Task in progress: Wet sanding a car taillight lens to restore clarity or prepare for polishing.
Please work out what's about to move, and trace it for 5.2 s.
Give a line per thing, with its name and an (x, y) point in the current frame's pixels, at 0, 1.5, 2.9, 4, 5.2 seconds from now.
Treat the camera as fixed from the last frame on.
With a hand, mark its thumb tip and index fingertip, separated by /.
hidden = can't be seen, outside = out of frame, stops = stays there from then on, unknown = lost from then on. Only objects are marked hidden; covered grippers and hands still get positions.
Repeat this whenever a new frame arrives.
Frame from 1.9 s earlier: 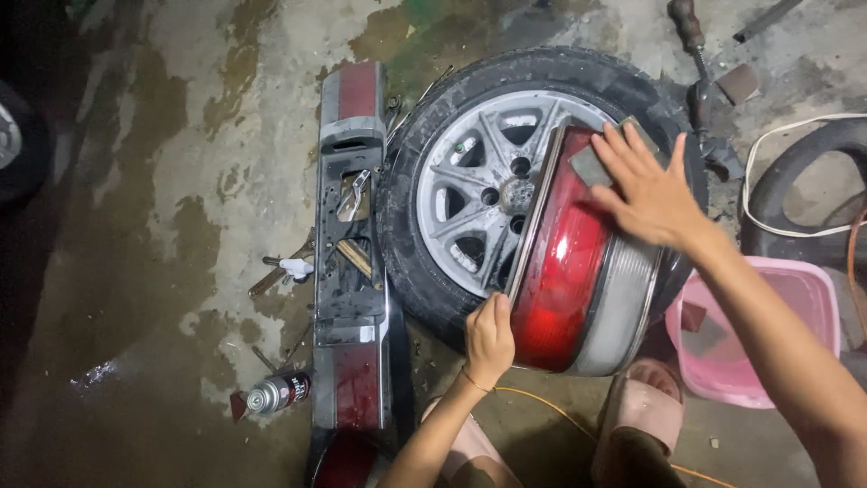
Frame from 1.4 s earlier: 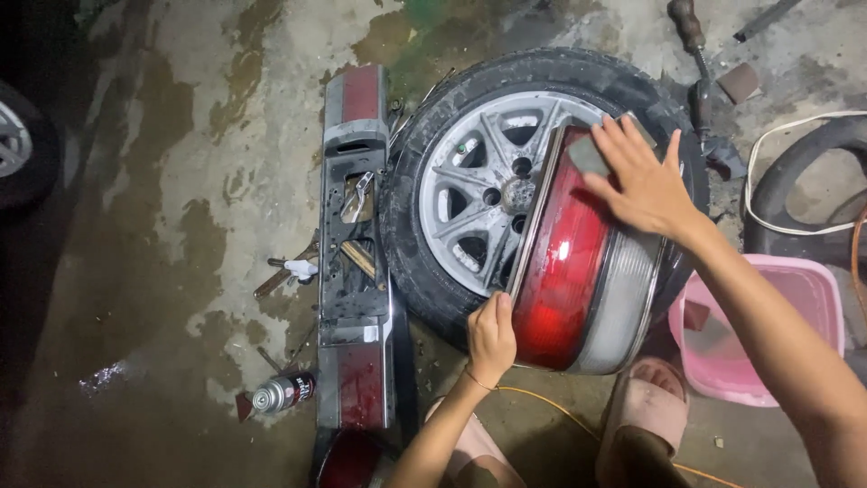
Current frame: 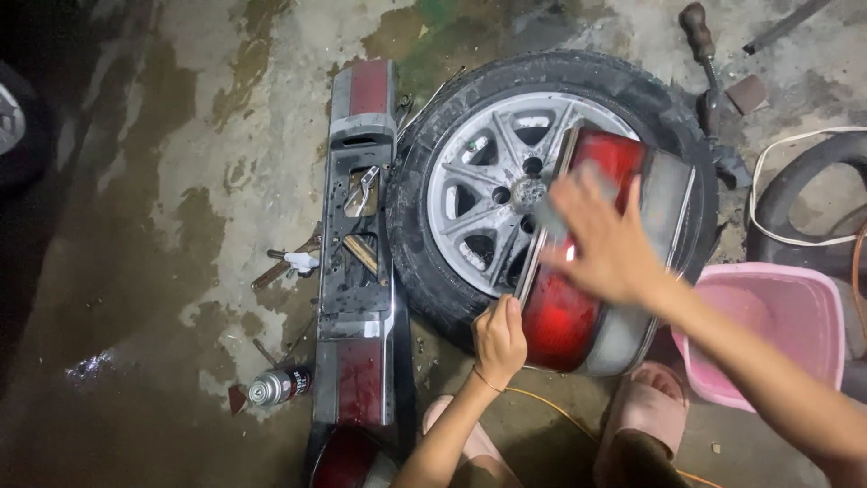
grey sandpaper sheet: (572, 198) (619, 186) (603, 140) (594, 195) (586, 146)
right hand: (531, 252)/(546, 186) (576, 219)/(605, 171) (548, 168)/(589, 125) (544, 248)/(574, 184) (519, 188)/(557, 142)

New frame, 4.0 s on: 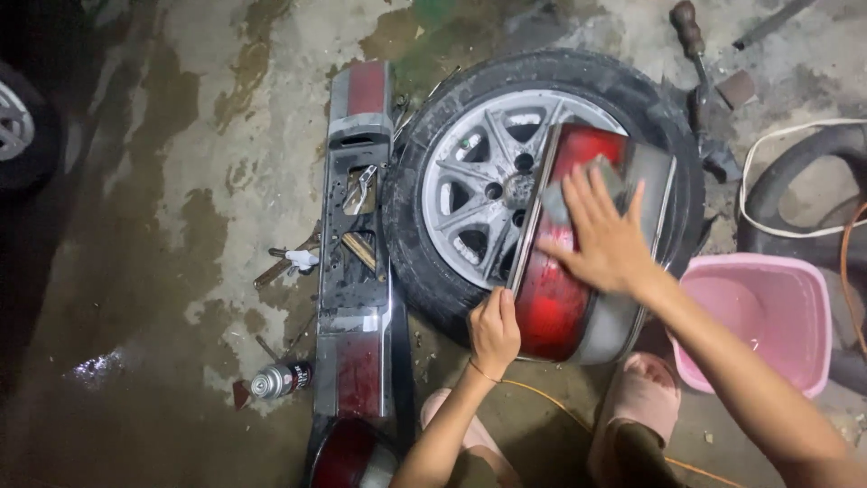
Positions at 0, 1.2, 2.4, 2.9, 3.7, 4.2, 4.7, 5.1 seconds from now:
grey sandpaper sheet: (581, 188) (573, 141) (608, 137) (581, 138) (562, 205) (602, 216) (632, 154) (560, 325)
right hand: (533, 241)/(563, 179) (509, 183)/(547, 138) (552, 162)/(595, 123) (522, 176)/(564, 130) (517, 258)/(543, 201) (559, 260)/(588, 209) (585, 176)/(623, 137) (531, 417)/(538, 332)

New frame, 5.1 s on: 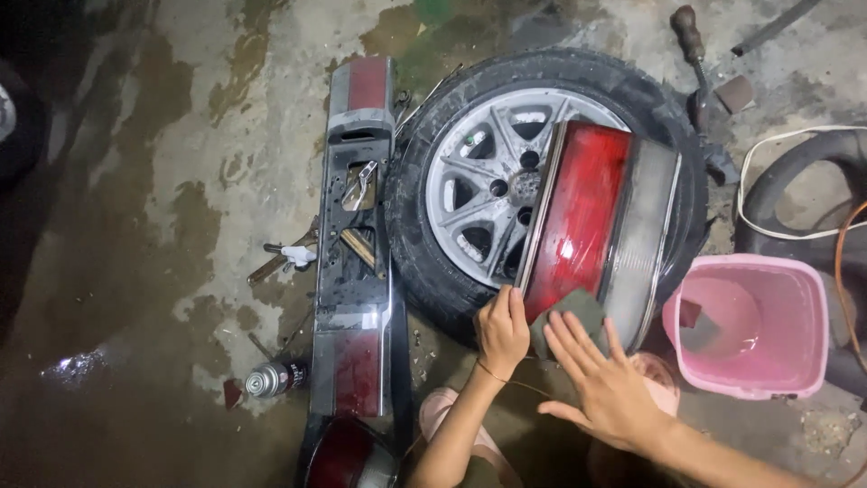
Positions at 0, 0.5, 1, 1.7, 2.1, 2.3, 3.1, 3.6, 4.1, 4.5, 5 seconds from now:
grey sandpaper sheet: (566, 323) (581, 193) (566, 163) (546, 220) (558, 171) (570, 130) (600, 114) (584, 177) (563, 255) (563, 225) (605, 119)
left hand: (514, 292)/(519, 302) (509, 295)/(517, 298) (522, 319)/(516, 294) (535, 342)/(516, 297) (532, 329)/(513, 293) (522, 303)/(503, 285) (530, 299)/(516, 302) (526, 298)/(515, 298) stops
right hand: (535, 415)/(544, 329) (529, 259)/(550, 192) (527, 219)/(547, 164) (516, 294)/(525, 227) (535, 220)/(539, 173) (539, 154)/(555, 125) (594, 109)/(590, 113) (566, 120)/(587, 120) (597, 284)/(568, 256) (591, 244)/(561, 223) (611, 132)/(601, 124)

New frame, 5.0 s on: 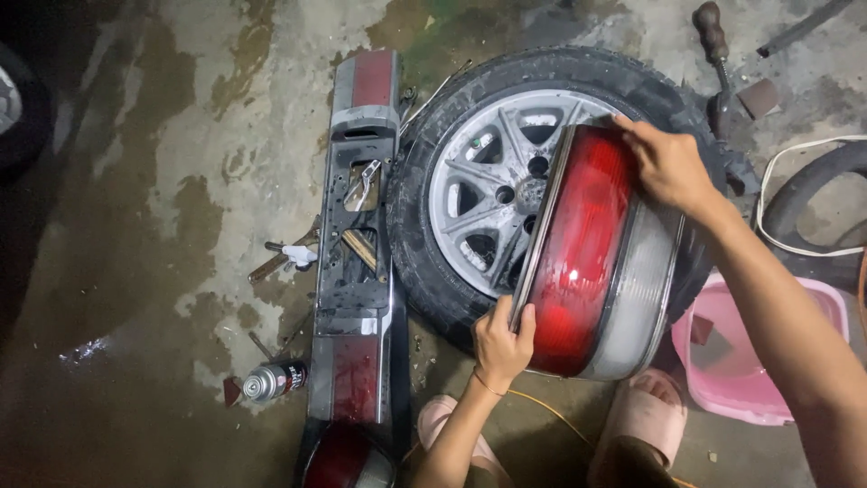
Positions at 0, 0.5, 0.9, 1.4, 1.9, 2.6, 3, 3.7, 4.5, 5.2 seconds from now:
grey sandpaper sheet: (619, 125) (554, 289) (551, 245) (581, 149) (614, 129) (713, 317) (780, 300) (575, 249) (595, 193) (571, 237)
right hand: (625, 139)/(614, 130) (578, 310)/(551, 284) (572, 260)/(547, 239) (608, 169)/(582, 152) (632, 148)/(613, 123) (712, 364)/(720, 316) (792, 296)/(780, 291) (556, 298)/(569, 247) (574, 243)/(588, 187) (559, 293)/(560, 232)

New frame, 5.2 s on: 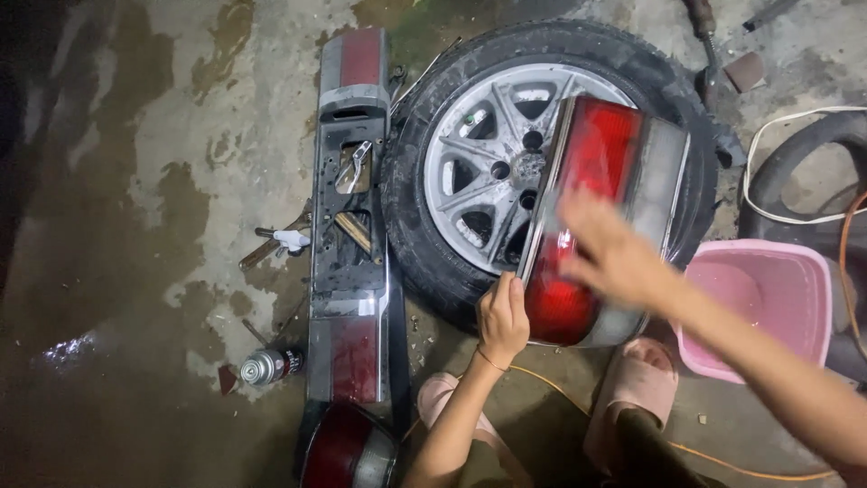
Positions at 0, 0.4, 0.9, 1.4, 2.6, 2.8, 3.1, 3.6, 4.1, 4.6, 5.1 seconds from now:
grey sandpaper sheet: (569, 210) (559, 209) (585, 109) (580, 107) (582, 237) (532, 329) (538, 273) (546, 234) (591, 108) (607, 109) (608, 110)
left hand: (513, 282)/(520, 273) (512, 284)/(521, 277) (512, 287)/(522, 285) (515, 288)/(520, 292) (511, 279)/(518, 284) (490, 283)/(506, 269) (515, 317)/(517, 274) (539, 315)/(518, 281) (567, 298)/(553, 253) (632, 325)/(595, 243) (630, 307)/(590, 231)
right hand: (558, 266)/(558, 206) (550, 281)/(551, 208) (562, 167)/(583, 104) (564, 146)/(581, 95) (536, 312)/(571, 231) (534, 403)/(526, 333) (534, 339)/(529, 267) (538, 293)/(531, 229) (596, 135)/(588, 101) (609, 140)/(603, 101) (601, 144)/(603, 102)

